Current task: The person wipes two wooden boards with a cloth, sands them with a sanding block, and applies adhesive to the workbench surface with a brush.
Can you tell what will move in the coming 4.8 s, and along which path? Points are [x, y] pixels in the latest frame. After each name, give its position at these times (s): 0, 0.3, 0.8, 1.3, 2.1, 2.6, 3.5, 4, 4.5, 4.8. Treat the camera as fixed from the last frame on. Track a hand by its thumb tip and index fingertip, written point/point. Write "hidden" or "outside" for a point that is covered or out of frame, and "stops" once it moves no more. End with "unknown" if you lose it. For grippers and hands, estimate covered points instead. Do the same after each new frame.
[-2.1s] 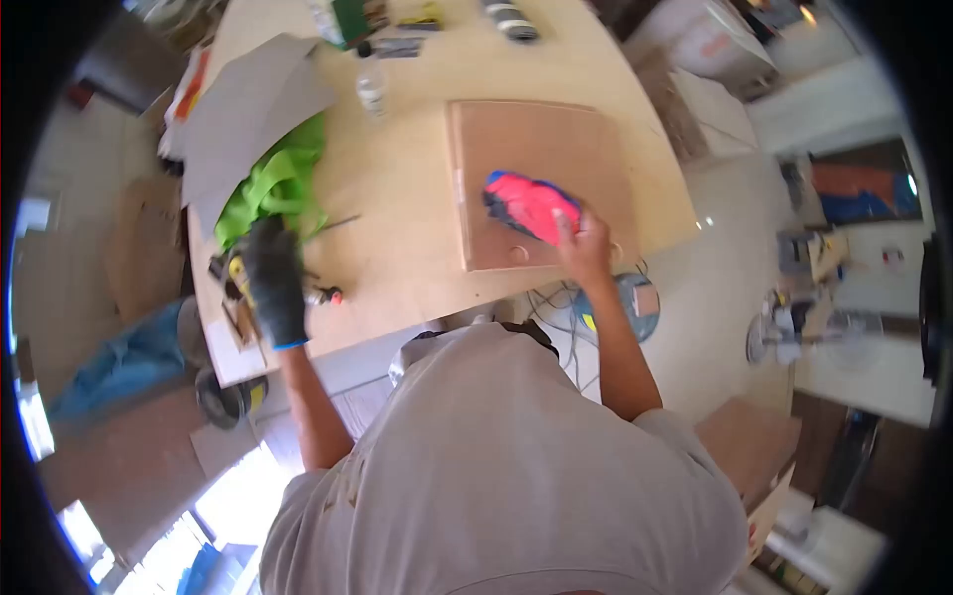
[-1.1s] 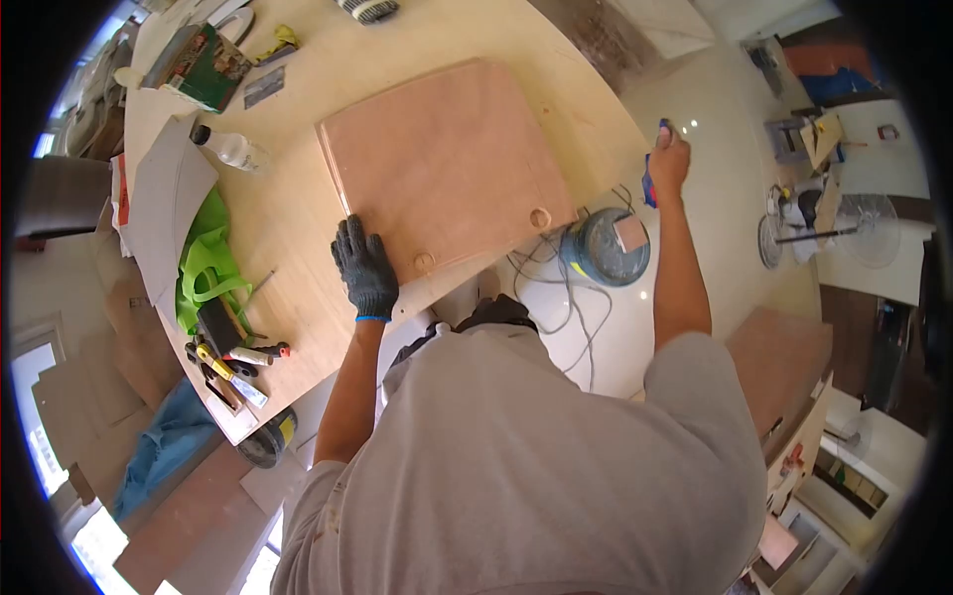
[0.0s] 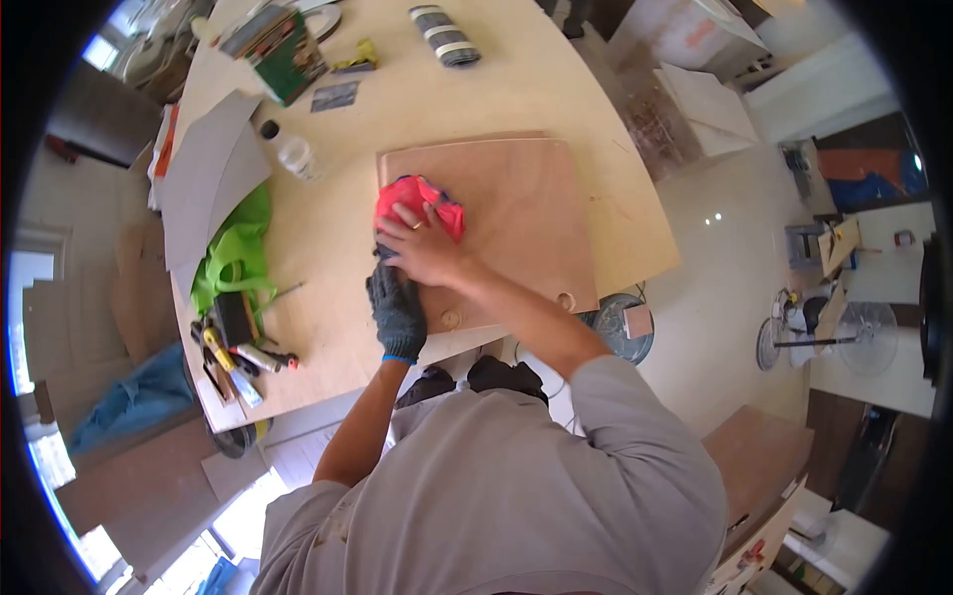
red and blue cloth: [418, 213] [615, 164] [405, 159] [498, 289] [595, 275] [639, 229] [435, 171] [490, 180] [593, 195] [478, 186]
plywood board with two round holes: [487, 229] [487, 229] [487, 229] [487, 229] [464, 236] [291, 245] [228, 364] [296, 346] [340, 314] [355, 295]
plywood board with white patch: hidden hidden hidden hidden hidden [469, 227] [469, 227] [486, 229] [550, 212] [554, 209]
left hand: [412, 279]/[393, 261] [407, 282]/[389, 264] [401, 284]/[375, 268] [391, 286]/[371, 271] [397, 279]/[390, 274] [224, 366]/[215, 342] [228, 470]/[220, 456] [263, 436]/[259, 427] [288, 390]/[293, 380] [280, 359]/[286, 350]
right hand: [390, 257]/[386, 241] [591, 143]/[595, 147] [380, 192]/[377, 165] [499, 342]/[489, 317] [587, 277]/[585, 266] [643, 245]/[639, 233] [429, 213]/[414, 188] [505, 218]/[491, 193] [576, 214]/[575, 193] [457, 213]/[456, 190]

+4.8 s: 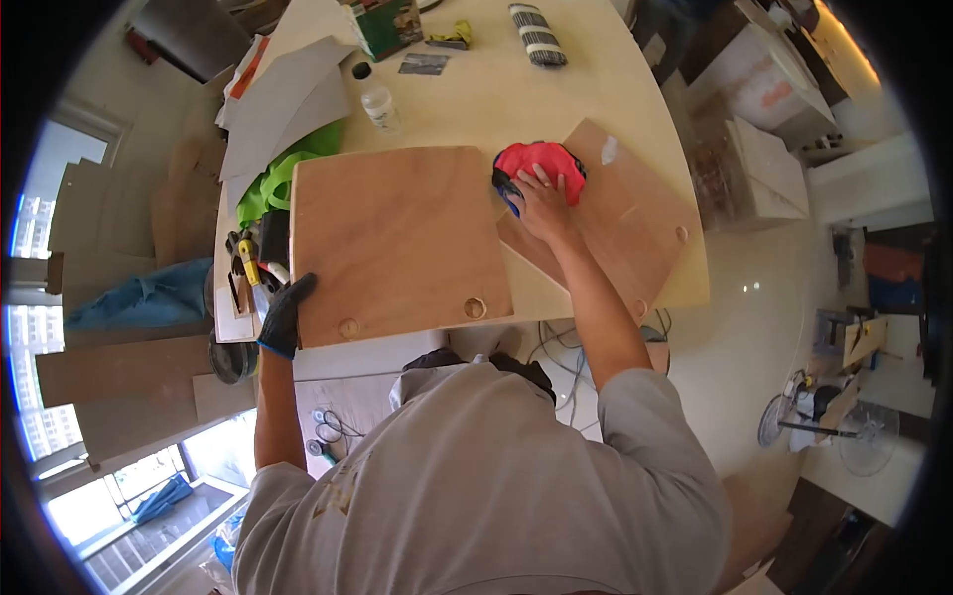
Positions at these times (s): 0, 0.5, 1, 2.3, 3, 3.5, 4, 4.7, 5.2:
red and blue cloth: [539, 174] [643, 216] [705, 249] [691, 249] [689, 253] [686, 251] [687, 251] [671, 193] [653, 174]
plywood board with two round holes: [399, 241] [429, 233] [436, 231] [428, 237] [430, 232] [397, 241] [408, 229] [384, 237] [406, 240]
left hand: [310, 278]/[318, 273] [353, 277]/[359, 278] [365, 279]/[344, 267] [352, 277]/[331, 274] [355, 275]/[347, 275] [336, 284]/[340, 289] [334, 267]/[334, 266] [289, 215]/[297, 190] [336, 210]/[338, 189]
right hand: [514, 194]/[519, 172] [678, 226]/[671, 227] [705, 250]/[714, 243] [670, 231]/[679, 232] [671, 235]/[684, 231] [669, 233]/[682, 230] [670, 234]/[684, 228] [657, 184]/[666, 174] [664, 180]/[673, 172]

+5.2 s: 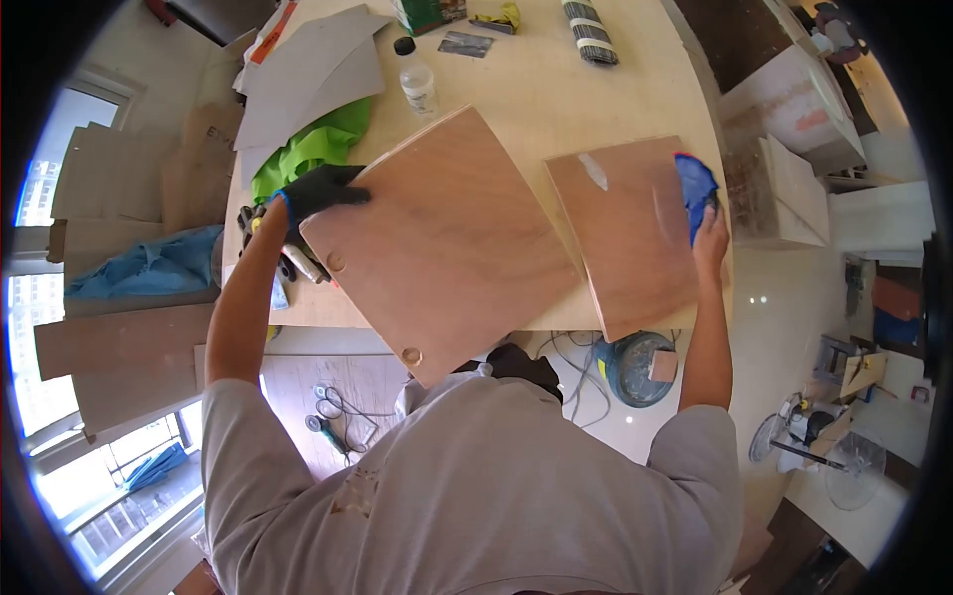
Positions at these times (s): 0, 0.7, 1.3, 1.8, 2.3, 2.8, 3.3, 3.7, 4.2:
red and blue cloth: [695, 195] [733, 253] [717, 286] [716, 268] [715, 263] [704, 249] [623, 235] [625, 234] [637, 227]
plywood board with two round holes: [442, 241] [470, 230] [467, 230] [465, 227] [455, 237] stops
left hand: [365, 197]/[367, 173] [517, 339]/[530, 298] [418, 274]/[390, 243] [401, 214]/[360, 205] [383, 248]/[376, 241] [340, 203]/[339, 201] [321, 178]/[326, 182] [319, 166]/[312, 163] [489, 223]/[474, 185]
right hand: [706, 203]/[715, 196] [747, 265]/[751, 262] [723, 300]/[725, 300] [728, 279]/[732, 278] [727, 269]/[730, 273] [727, 260]/[736, 259] [603, 256]/[607, 237] [600, 253]/[608, 235] [614, 235]/[631, 213]

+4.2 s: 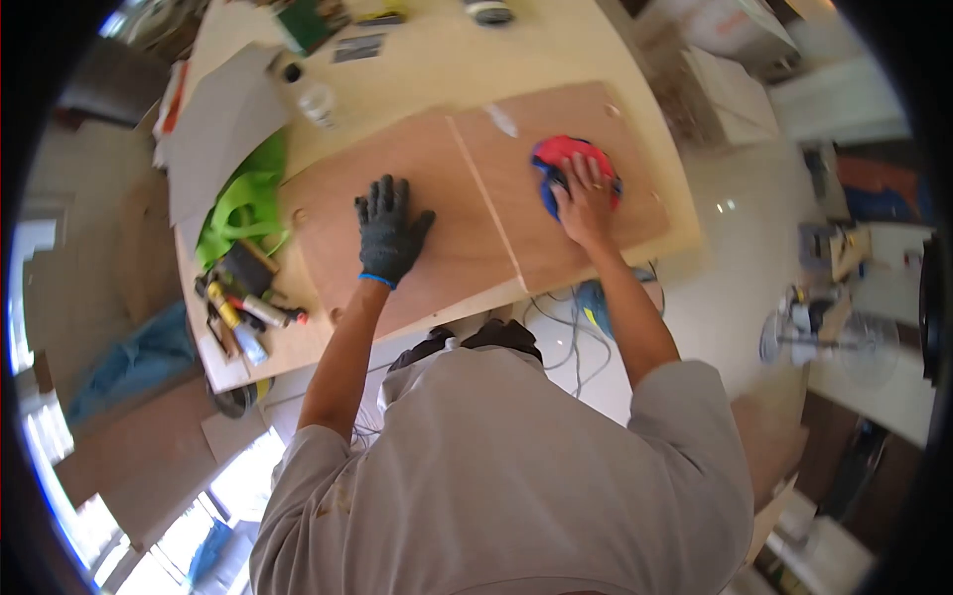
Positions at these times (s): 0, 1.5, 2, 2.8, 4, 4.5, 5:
red and blue cloth: [576, 173] [724, 203] [634, 119] [487, 210] [458, 205] [337, 295] [149, 459]
left hand: [426, 215]/[400, 183] [470, 131]/[451, 106] [462, 127]/[451, 107] [459, 126]/[451, 107] [338, 294]/[313, 280] [256, 355]/[265, 329] [151, 465]/[148, 471]
right hand: [555, 188]/[566, 160] [708, 205]/[717, 196] [622, 111]/[635, 100] [496, 241]/[478, 208] [435, 273]/[420, 237] [283, 332]/[286, 326] [328, 337]/[329, 326]

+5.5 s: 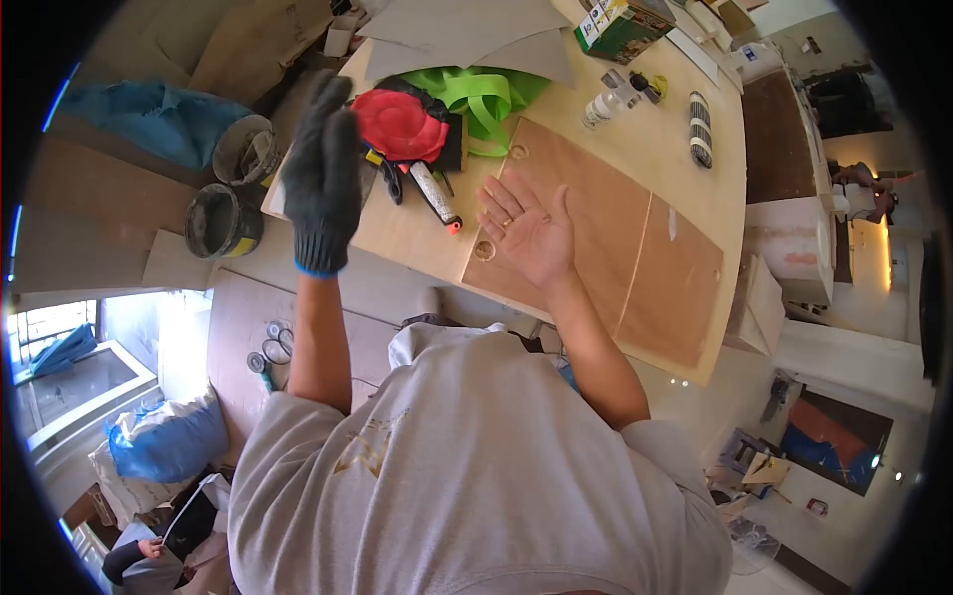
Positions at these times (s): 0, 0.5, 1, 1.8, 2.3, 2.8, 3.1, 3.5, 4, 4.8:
grey rectangular scraper plate: hidden hidden [692, 6] [658, 6] [572, 6] [528, 73] [444, 44] [425, 83] [509, 107] [570, 188]
black scraper with wooden grip: [451, 143] [451, 143] [451, 143] [451, 143] [451, 143] [451, 143] [451, 143] [451, 143] [452, 134] [452, 122]
left hand: [362, 143]/[351, 112] [279, 215]/[277, 182] [473, 127]/[474, 152] outside outside/[473, 3] [415, 89]/[424, 93] [360, 71]/[368, 77] [343, 99]/[351, 107] [408, 110]/[418, 120] [478, 66]/[488, 56]
right hand: [565, 184]/[506, 173] [368, 171]/[349, 185] [617, 256]/[614, 250] [625, 263]/[637, 243] [620, 261]/[631, 242] [620, 252]/[632, 233] [592, 275]/[594, 258] [592, 275]/[594, 260] [593, 257]/[599, 239] [572, 214]/[561, 211]

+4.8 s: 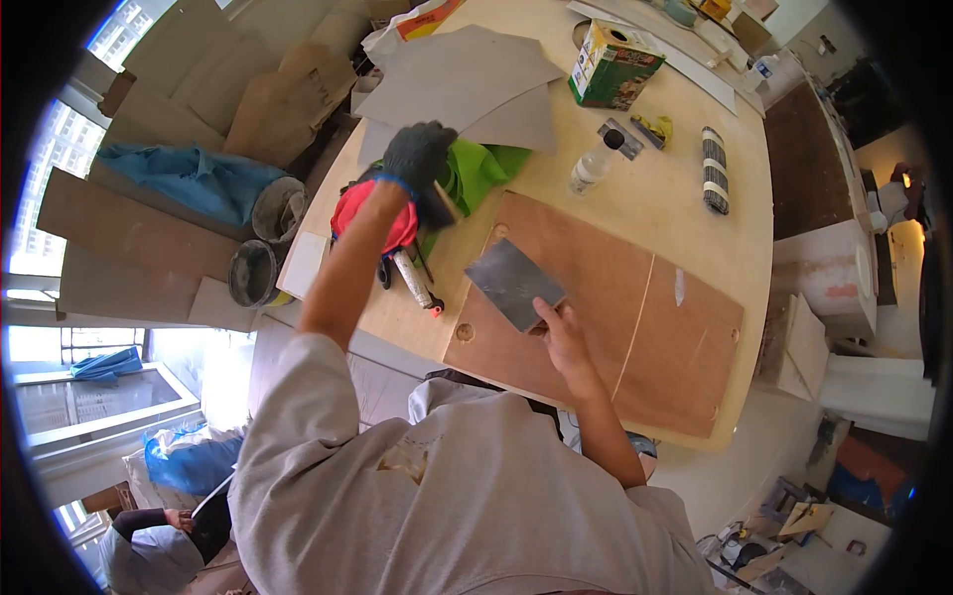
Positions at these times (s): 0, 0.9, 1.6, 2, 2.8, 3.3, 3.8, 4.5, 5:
grey rectangular scraper plate: [515, 284] [480, 277] [506, 289] [457, 272] [376, 297] [335, 199] [320, 234] [307, 267] [314, 249]
black scraper with wooden grip: [436, 204] [451, 193] [523, 234] [464, 281] [397, 301] [354, 201] [316, 264] [329, 258] [329, 254]
left hand: [442, 152]/[450, 139] [433, 155]/[429, 152] [495, 262]/[478, 248] [445, 285]/[414, 264] [278, 289]/[264, 288] [295, 285]/[283, 286] [291, 290]/[278, 289] [281, 292]/[277, 291] [248, 304]/[252, 300]
right hand: [539, 300]/[534, 294] [507, 286]/[506, 282] [512, 313]/[519, 295] [474, 323]/[474, 299] [379, 306]/[391, 278] [333, 211]/[349, 179] [318, 245]/[300, 251] [314, 240]/[287, 246] [459, 329]/[469, 334]

